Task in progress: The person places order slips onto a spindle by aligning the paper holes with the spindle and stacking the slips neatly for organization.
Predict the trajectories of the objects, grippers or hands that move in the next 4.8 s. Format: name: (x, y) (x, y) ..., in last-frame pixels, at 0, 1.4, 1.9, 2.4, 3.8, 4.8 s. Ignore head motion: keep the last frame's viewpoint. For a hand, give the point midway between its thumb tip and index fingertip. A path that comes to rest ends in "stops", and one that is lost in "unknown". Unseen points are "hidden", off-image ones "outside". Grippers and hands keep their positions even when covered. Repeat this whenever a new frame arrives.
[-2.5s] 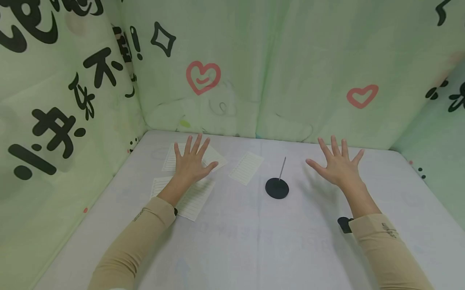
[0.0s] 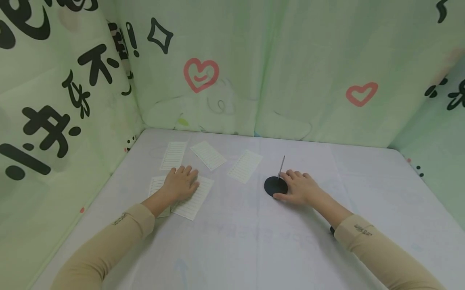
white lined order slip: (194, 198) (194, 198) (197, 197) (199, 195) (223, 192) (259, 194)
left hand: (205, 176) (205, 173) (203, 173) (206, 170) (225, 164) (255, 166)
right hand: (283, 183) (282, 185) (282, 184) (282, 184) (283, 185) (294, 161)

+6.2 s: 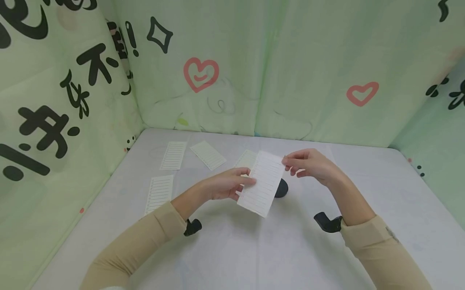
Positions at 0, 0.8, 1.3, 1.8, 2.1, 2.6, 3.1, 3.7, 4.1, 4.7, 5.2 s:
white lined order slip: (262, 184) (266, 166) (266, 169) (267, 170) (267, 171) (266, 178) (263, 190) (260, 195) stops
left hand: (263, 180) (253, 176) (254, 178) (255, 180) (256, 181) (254, 187) (252, 197) (250, 200) (249, 200) (240, 185) (245, 154)
right hand: (287, 164) (294, 154) (291, 155) (292, 156) (292, 157) (292, 164) (289, 177) (285, 183) stops

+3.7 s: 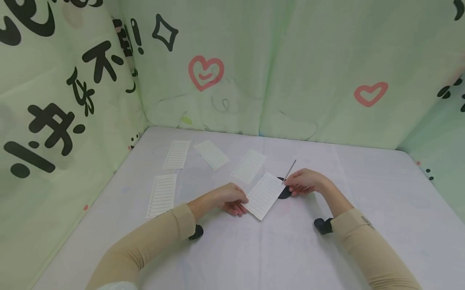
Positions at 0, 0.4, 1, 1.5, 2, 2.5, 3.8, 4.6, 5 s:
left hand: (253, 201) (253, 201) (243, 186) (249, 154) (256, 151) (260, 153) stops

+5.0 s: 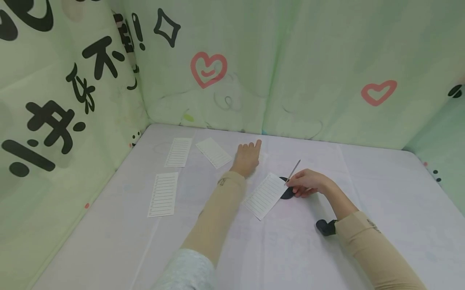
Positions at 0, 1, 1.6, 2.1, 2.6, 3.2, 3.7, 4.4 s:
white lined order slip: (266, 196) (266, 197) (267, 198) (261, 206) stops
white lined order slip: (256, 167) (247, 157) (248, 167) (258, 179) (270, 198) (274, 182) (281, 172) (280, 172)
left hand: (264, 151) (250, 144) (251, 152) (264, 161) (277, 175) (271, 179) (266, 180) (264, 182)
right hand: (292, 185) (292, 185) (293, 184) (315, 163) (302, 176) (305, 166) (310, 159) (307, 159)

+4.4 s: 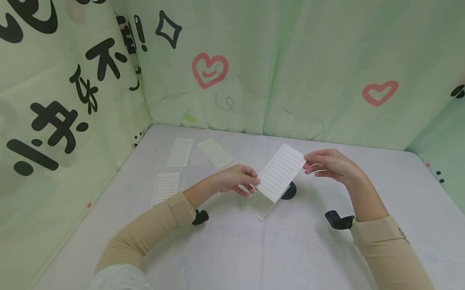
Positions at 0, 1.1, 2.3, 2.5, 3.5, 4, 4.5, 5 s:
white lined order slip: (280, 172) (278, 176) (269, 195) stops
left hand: (264, 182) (264, 186) (254, 200) (254, 200) (226, 176) (195, 171) (176, 174) (174, 175)
right hand: (308, 160) (304, 165) (295, 185) stops

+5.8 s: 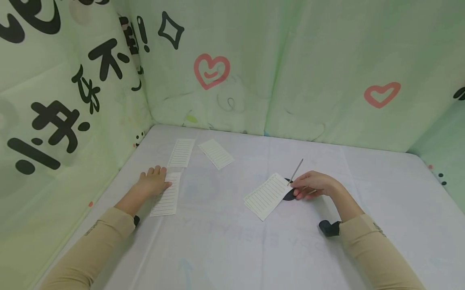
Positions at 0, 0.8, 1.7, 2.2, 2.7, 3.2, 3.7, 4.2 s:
white lined order slip: (269, 196) (270, 196) (269, 196) (269, 195) (271, 195) (277, 181) stops
white lined order slip: (167, 196) (170, 195) (183, 186) (212, 180) (241, 179) (255, 187) (270, 208) (271, 214)
left hand: (175, 176) (177, 176) (182, 169) (207, 165) (235, 164) (251, 168) (269, 182) (271, 190)
right hand: (296, 186) (296, 187) (296, 187) (296, 186) (297, 186) (315, 164) (295, 179) (290, 187)

